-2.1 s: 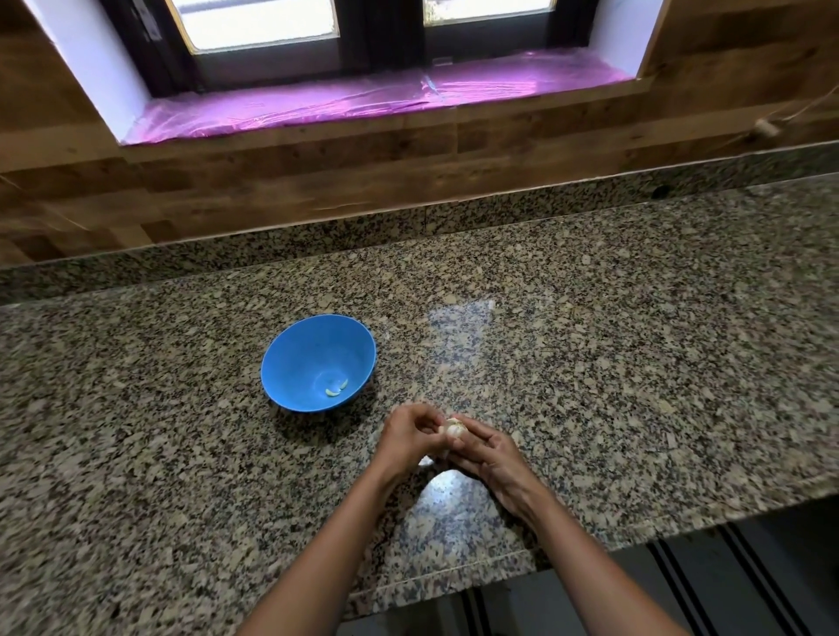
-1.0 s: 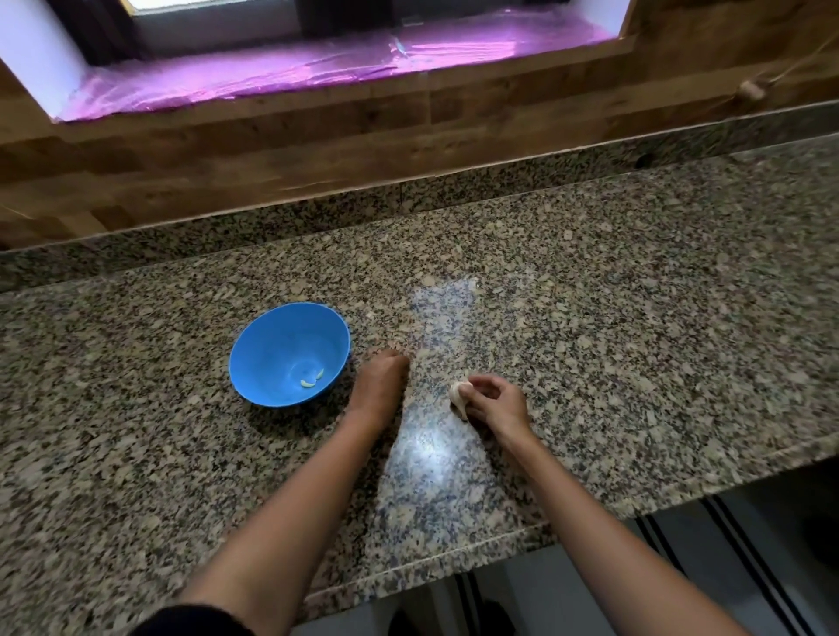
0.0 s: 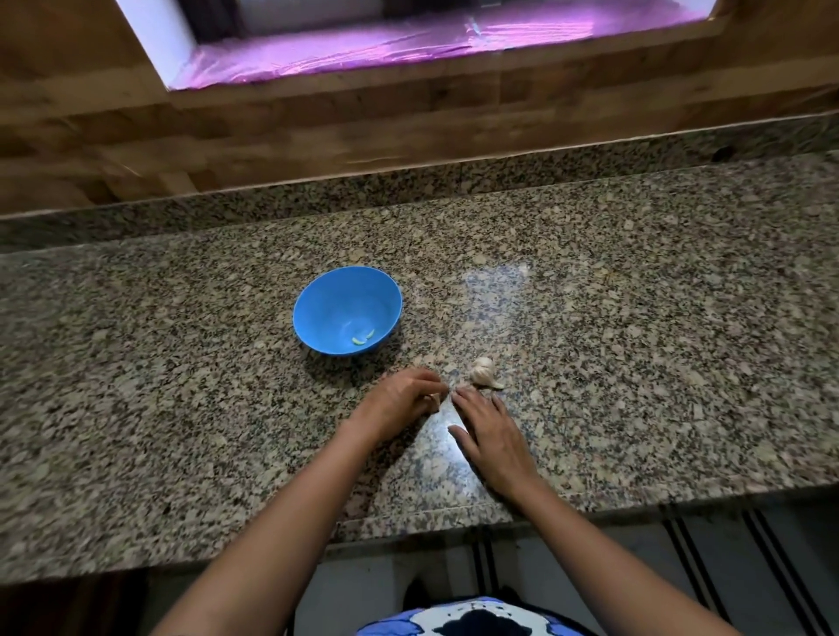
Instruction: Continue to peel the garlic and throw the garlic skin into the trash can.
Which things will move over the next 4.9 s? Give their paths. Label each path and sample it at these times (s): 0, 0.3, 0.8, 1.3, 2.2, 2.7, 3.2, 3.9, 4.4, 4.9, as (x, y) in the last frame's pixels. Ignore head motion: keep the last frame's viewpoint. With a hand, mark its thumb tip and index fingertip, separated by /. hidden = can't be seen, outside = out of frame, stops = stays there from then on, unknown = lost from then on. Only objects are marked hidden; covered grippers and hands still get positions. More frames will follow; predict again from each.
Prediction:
garlic clove: (434, 395) (430, 389) (433, 395) (436, 400) (436, 397) (431, 396) (431, 391) (418, 389) (431, 400) (430, 394)
left hand: (439, 397)/(448, 381) (432, 389)/(430, 387) (428, 402)/(427, 400) (439, 404)/(442, 394) (429, 397)/(431, 407) (427, 398)/(435, 412) (430, 395)/(430, 386) (421, 398)/(424, 395) (424, 397)/(428, 395) (421, 388)/(422, 395)
right hand: (449, 421)/(453, 385) (450, 421)/(452, 385) (451, 419)/(454, 383) (439, 398)/(430, 389) (434, 394)/(438, 414) (438, 387)/(437, 401) (436, 389)/(434, 390) (431, 408)/(429, 412) (436, 401)/(434, 397) (428, 393)/(428, 414)

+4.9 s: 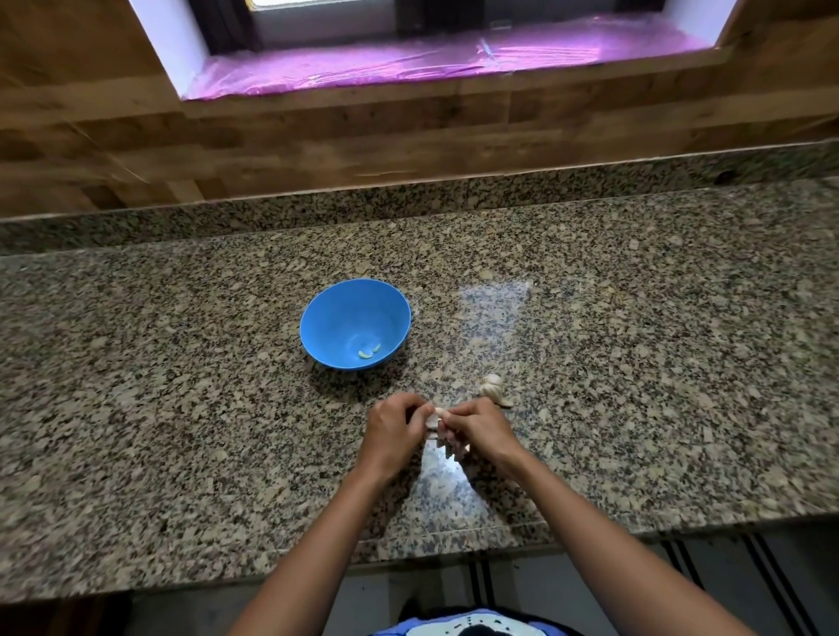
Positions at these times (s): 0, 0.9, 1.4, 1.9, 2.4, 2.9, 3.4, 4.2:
garlic clove: (438, 412) (442, 416) (438, 416) (401, 408) (391, 412) stops
bits of garlic skin: hidden hidden hidden (470, 422) (504, 418) (473, 454) outside outside
sliver of garlic skin: hidden hidden hidden (447, 425) (364, 525) outside outside outside
left hand: (429, 405)/(430, 413) (437, 419)/(442, 407) (432, 425)/(433, 411) (396, 407)/(394, 398) (458, 445)/(474, 409) (421, 452)/(435, 450) outside outside
right hand: (436, 410)/(436, 432) (451, 414)/(439, 435) (442, 418)/(435, 429) (475, 413)/(469, 421) (502, 419)/(495, 429) (477, 440)/(470, 453) outside outside

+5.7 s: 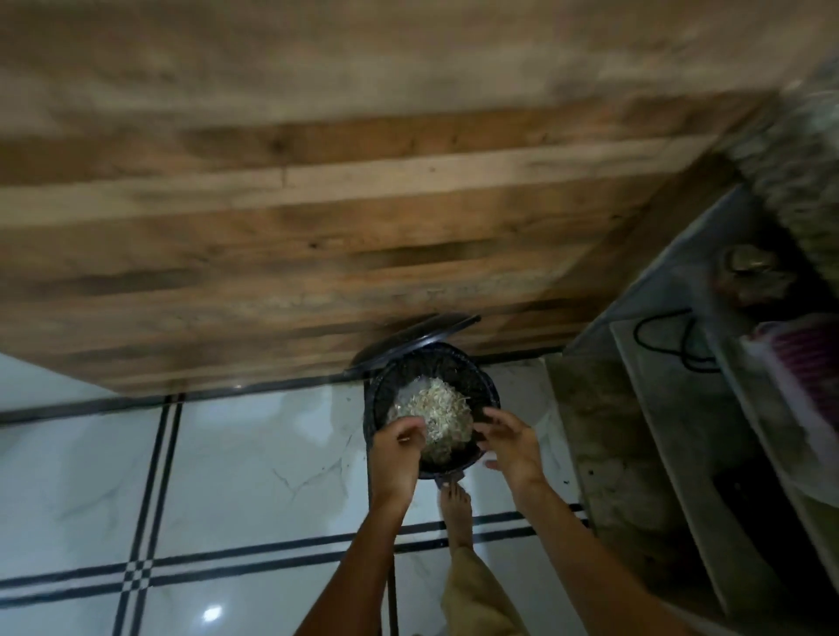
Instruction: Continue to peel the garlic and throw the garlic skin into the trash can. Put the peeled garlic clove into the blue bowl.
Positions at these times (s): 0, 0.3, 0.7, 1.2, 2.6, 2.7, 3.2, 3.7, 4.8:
left hand: (422, 432)/(432, 421) (687, 498)/(713, 495) unknown
right hand: (488, 433)/(477, 426) (833, 626)/(815, 613) unknown

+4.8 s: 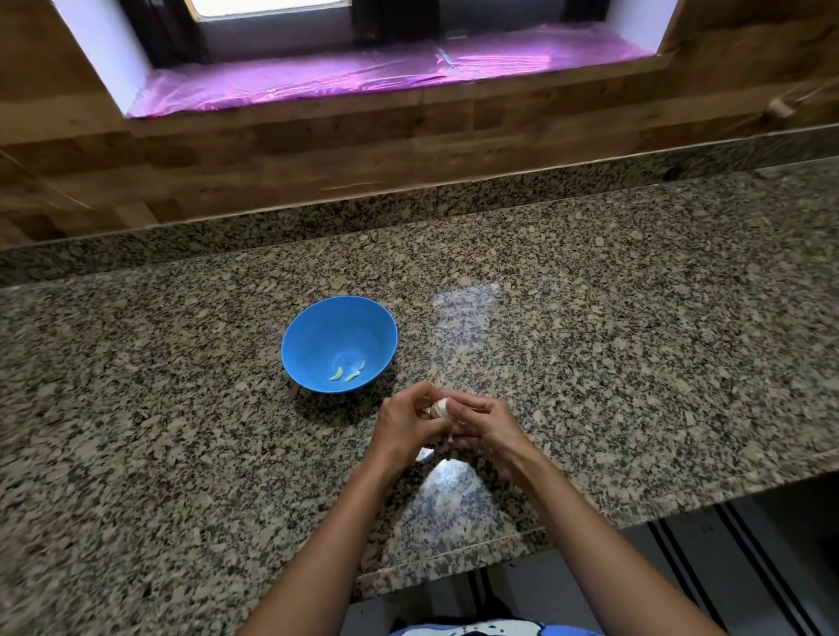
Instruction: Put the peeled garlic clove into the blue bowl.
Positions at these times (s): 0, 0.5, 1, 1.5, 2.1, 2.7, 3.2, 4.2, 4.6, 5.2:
garlic bulb: (440, 409) (443, 413) (446, 419) (419, 396) (406, 402) stops
garlic clove: hidden hidden hidden hidden (474, 408) (448, 415) (447, 418) (446, 424) (447, 423) (442, 418)
left hand: (452, 424)/(446, 405) (452, 435)/(442, 410) (451, 437)/(446, 413) (423, 407)/(424, 377) (472, 413)/(471, 394) (447, 420)/(449, 415) (450, 410)/(453, 417) (440, 414)/(443, 411) (444, 426)/(450, 434) (436, 417)/(439, 416)
right hand: (442, 406)/(435, 395) (449, 415)/(436, 402) (448, 415)/(440, 405) (467, 407)/(454, 400) (472, 409)/(459, 390) (472, 446)/(482, 394) (468, 445)/(482, 396) (446, 423)/(441, 425) (458, 422)/(449, 420) (448, 420)/(443, 428)

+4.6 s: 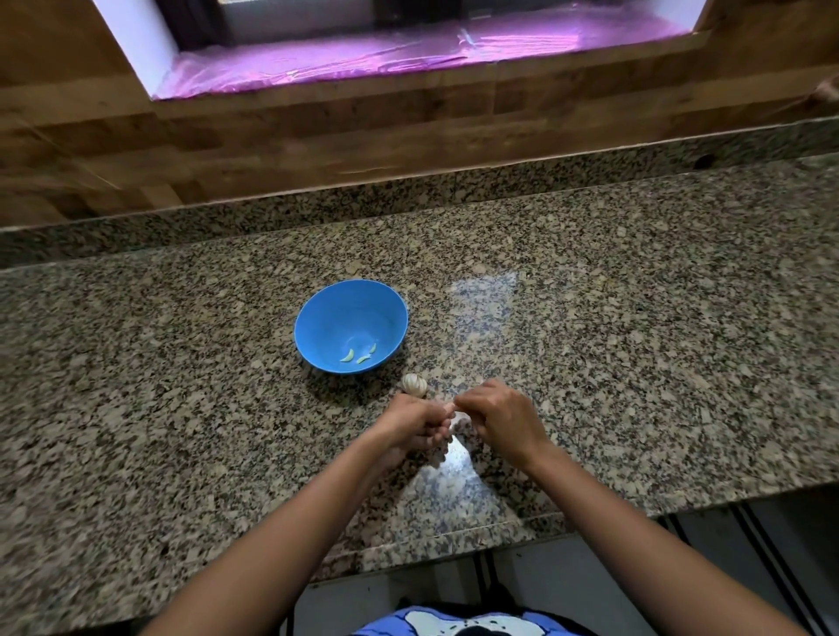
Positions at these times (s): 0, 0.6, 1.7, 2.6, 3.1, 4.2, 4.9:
bits of garlic skin: hidden hidden hidden hidden hidden (500, 425) (483, 420)
left hand: (450, 411)/(456, 419) (443, 401)/(446, 401) (441, 410)/(448, 412) (455, 418)/(450, 397) (450, 416)/(437, 404) (417, 416)/(421, 401) (369, 415)/(362, 412)
right hand: (465, 407)/(455, 404) (455, 405)/(449, 413) (448, 403)/(446, 400) (461, 414)/(454, 420) (458, 417)/(445, 423) (501, 428)/(498, 426) (485, 420)/(482, 419)

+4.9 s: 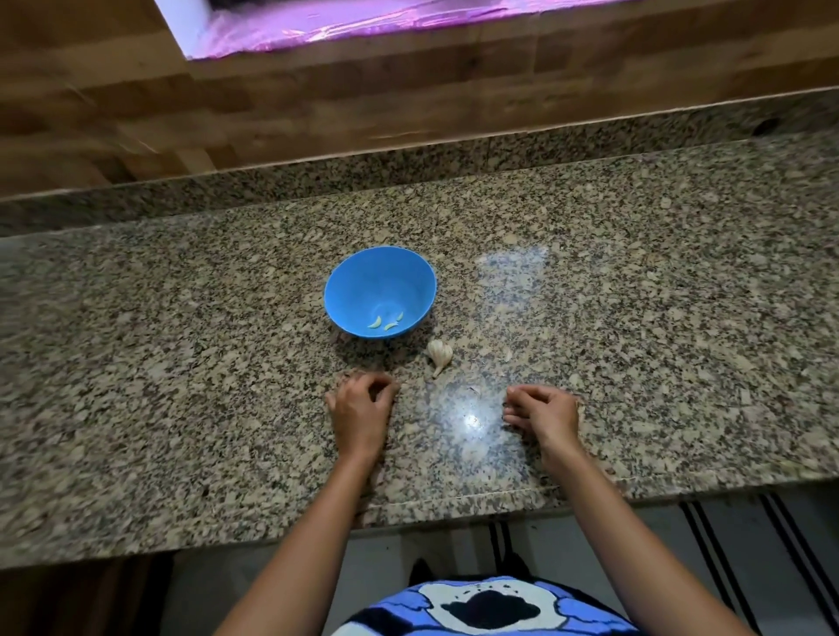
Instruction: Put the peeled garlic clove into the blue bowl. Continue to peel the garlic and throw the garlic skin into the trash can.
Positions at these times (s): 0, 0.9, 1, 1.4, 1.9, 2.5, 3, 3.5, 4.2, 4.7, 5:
bits of garlic skin: (509, 391) (559, 392) (542, 394) (421, 459) outside outside hidden hidden hidden hidden hidden
left hand: (394, 380)/(388, 378) (500, 420)/(502, 400) (477, 441)/(478, 425) (377, 461)/(376, 447) outside outside outside outside (332, 502)/(335, 478) (365, 393)/(364, 382) (396, 384)/(394, 380)
right hand: (510, 390)/(508, 389) (558, 390)/(558, 390) (544, 393)/(542, 393) (416, 448)/(413, 450) outside outside outside outside (385, 481)/(388, 435) (505, 357)/(500, 335) (437, 354)/(435, 321)

